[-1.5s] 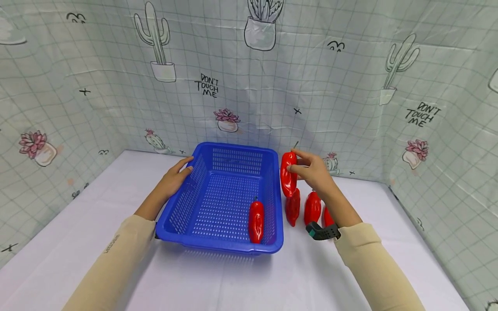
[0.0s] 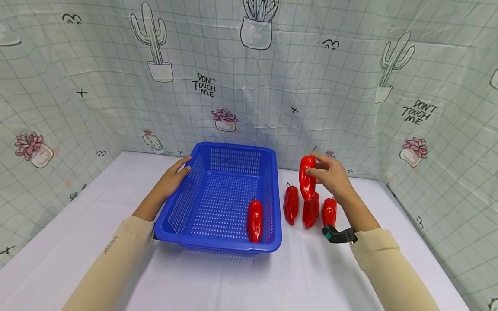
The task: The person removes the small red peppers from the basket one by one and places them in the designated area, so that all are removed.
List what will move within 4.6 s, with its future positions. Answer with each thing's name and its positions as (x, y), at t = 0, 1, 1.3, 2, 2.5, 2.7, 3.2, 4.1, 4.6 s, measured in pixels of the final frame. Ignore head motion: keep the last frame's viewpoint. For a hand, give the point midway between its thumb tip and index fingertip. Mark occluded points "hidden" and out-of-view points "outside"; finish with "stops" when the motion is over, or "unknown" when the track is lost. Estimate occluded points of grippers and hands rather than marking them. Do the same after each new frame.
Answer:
small red pepper: (307, 177) (316, 182) (318, 184) (321, 188) (325, 190) (325, 191) (328, 194) (333, 201) (337, 203)
right hand: (310, 161) (319, 167) (321, 168) (323, 171) (326, 173) (328, 174) (330, 177) (335, 184) (338, 187)

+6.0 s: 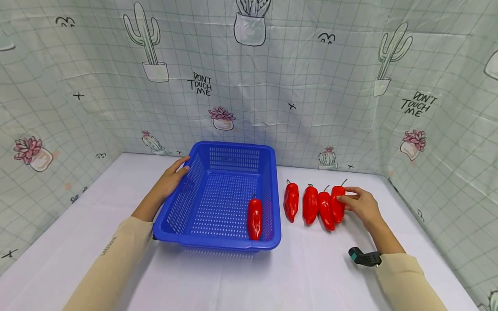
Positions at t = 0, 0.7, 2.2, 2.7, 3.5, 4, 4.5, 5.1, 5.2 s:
small red pepper: (254, 219) (254, 219) (254, 219) (254, 219) (244, 226) (237, 227) (233, 205) (234, 188) (235, 184)
right hand: (342, 192) (342, 197) (250, 185) (247, 203) (240, 213) (231, 221) (226, 194) (230, 174) (233, 170)

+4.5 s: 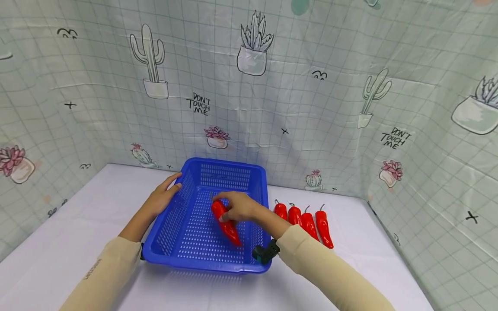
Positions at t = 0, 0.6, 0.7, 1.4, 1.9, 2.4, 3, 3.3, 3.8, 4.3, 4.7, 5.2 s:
small red pepper: (226, 223) (229, 207) (230, 202) (246, 187) (256, 183) (268, 184) (277, 186) (280, 188) (289, 190) (295, 193) (302, 192) (310, 196)
right hand: (219, 211) (225, 191) (227, 187) (246, 170) (257, 167) (268, 167) (277, 171) (281, 173) (290, 174) (297, 178) (305, 178) (312, 180)

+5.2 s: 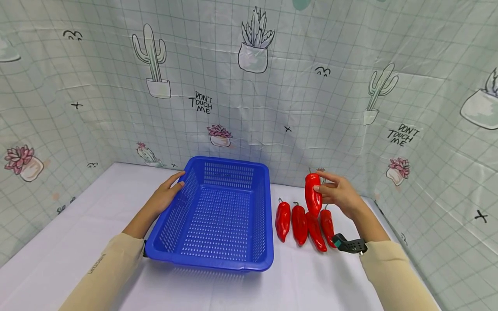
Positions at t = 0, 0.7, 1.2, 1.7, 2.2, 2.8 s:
small red pepper: (313, 194) (324, 205) (330, 209) (336, 212) (340, 219) (338, 224)
right hand: (316, 178) (326, 187) (332, 192) (337, 196) (342, 208) (340, 215)

